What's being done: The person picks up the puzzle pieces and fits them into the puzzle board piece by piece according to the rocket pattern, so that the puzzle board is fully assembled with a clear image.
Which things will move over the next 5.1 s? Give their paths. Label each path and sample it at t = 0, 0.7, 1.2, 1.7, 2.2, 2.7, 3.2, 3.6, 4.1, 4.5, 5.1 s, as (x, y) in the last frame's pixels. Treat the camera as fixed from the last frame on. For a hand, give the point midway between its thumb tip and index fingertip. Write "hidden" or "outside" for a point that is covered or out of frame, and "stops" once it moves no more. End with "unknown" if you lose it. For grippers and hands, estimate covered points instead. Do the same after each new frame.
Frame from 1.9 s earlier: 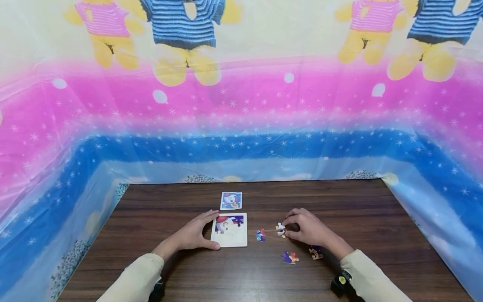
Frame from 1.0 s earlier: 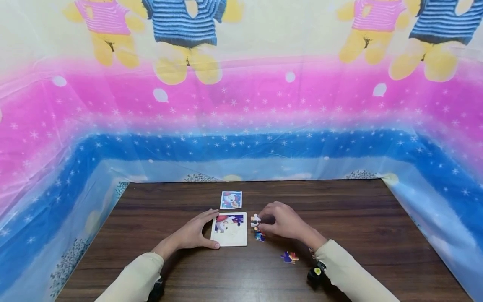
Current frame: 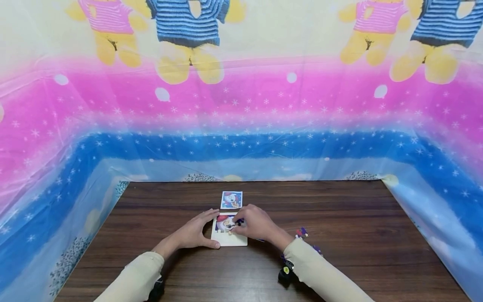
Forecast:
red and purple puzzle piece: (302, 232) (302, 232) (302, 232) (302, 232) (302, 232) (302, 232) (302, 232) (301, 233) (300, 232) (299, 228) (278, 220)
right hand: (228, 223) (226, 224) (226, 224) (243, 216) (273, 215) (292, 219) (296, 225) (296, 227) (295, 227) (294, 224) (275, 218)

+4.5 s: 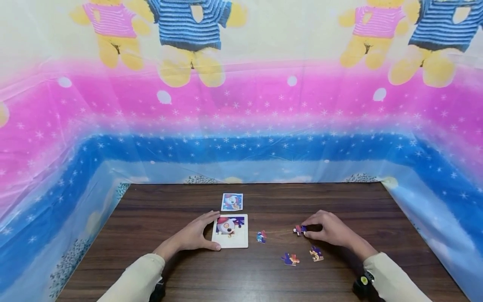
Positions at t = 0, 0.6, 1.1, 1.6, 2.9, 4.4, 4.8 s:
red and purple puzzle piece: (299, 230) (279, 222) (257, 224) (241, 225) stops
right hand: (295, 225) (275, 220) (254, 221) (240, 222) (236, 226) (256, 227) (257, 233)

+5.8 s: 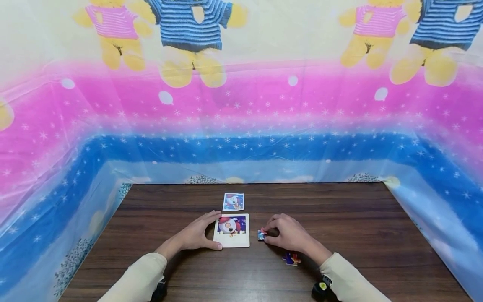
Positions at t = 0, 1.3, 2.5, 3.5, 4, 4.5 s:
light blue and red puzzle piece: (262, 234) (224, 235) (221, 238) stops
right hand: (258, 231) (223, 231) (219, 232) (262, 224) (280, 239) (284, 249)

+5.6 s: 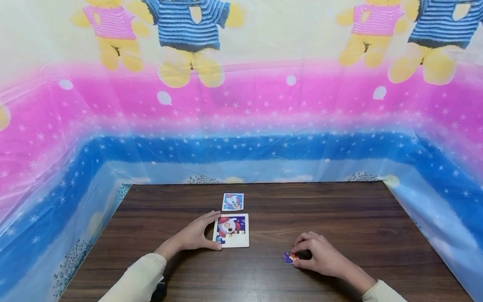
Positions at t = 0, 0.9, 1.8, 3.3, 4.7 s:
purple and orange puzzle piece: (290, 258) (264, 239) (234, 237) (231, 239) (230, 239)
right hand: (284, 254) (259, 234) (232, 232) (231, 233) (306, 242)

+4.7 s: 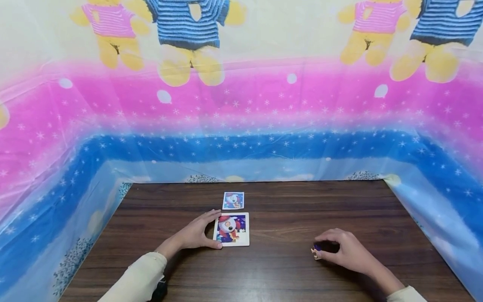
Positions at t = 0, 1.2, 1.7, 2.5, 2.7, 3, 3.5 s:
yellow and purple puzzle piece: (317, 253) (303, 242) (270, 235) (240, 234) (239, 235) (240, 236) hidden
right hand: (306, 241) (294, 239) (264, 232) (239, 230) stops

